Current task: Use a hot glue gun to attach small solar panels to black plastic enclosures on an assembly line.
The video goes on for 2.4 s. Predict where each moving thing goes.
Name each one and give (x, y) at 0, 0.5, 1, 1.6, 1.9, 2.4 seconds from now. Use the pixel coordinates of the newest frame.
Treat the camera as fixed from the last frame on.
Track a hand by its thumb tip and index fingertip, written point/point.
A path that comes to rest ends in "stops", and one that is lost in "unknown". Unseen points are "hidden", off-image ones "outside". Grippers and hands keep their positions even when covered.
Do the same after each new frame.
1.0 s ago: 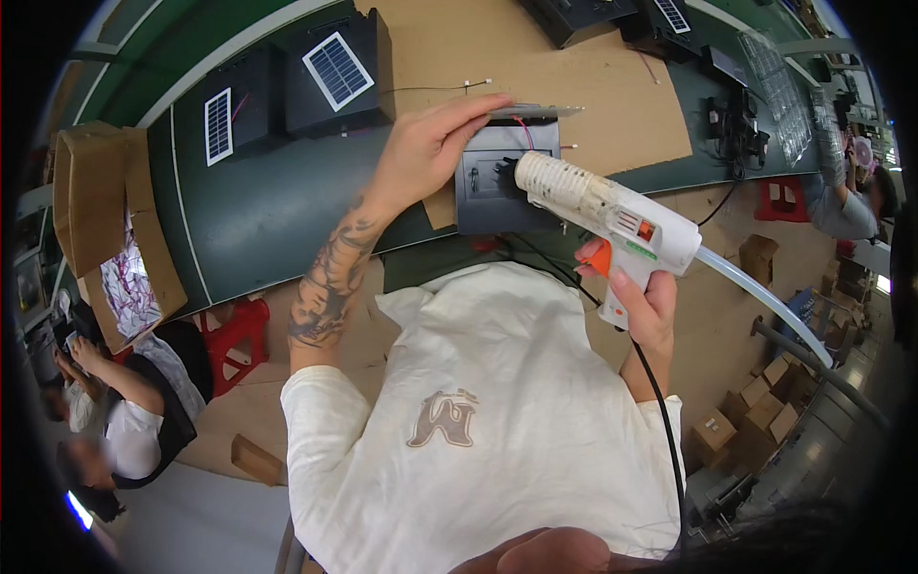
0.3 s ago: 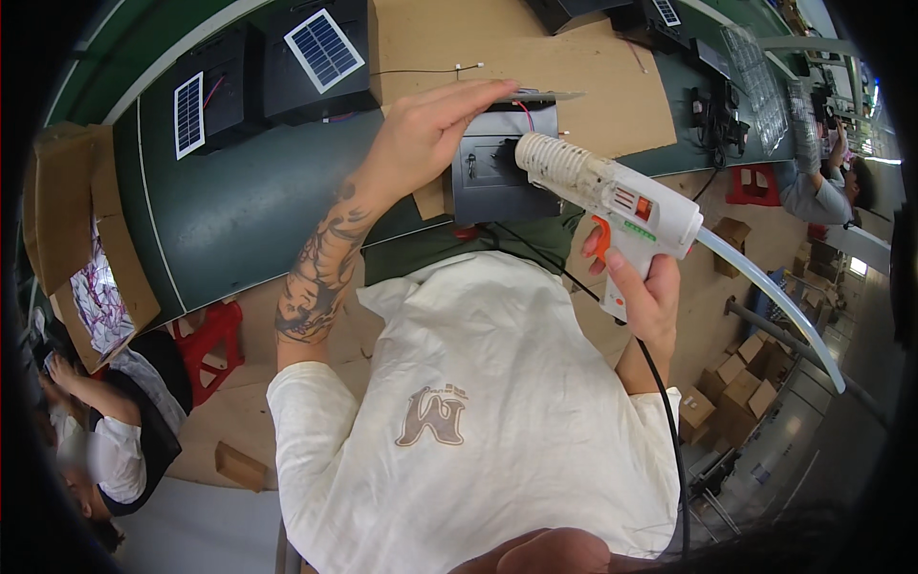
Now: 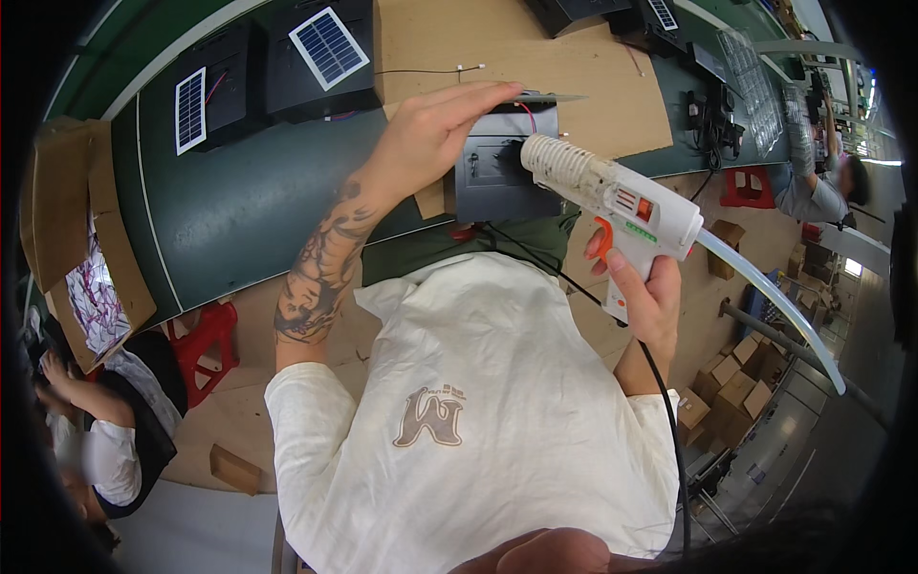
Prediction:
white hot glue gun: (620, 198) (624, 213) (622, 207) (632, 215) stops
right hand: (615, 255)/(615, 214) (626, 275)/(625, 222) (628, 269)/(622, 223) (634, 278)/(631, 236) (643, 277)/(638, 240) (655, 276)/(650, 241)

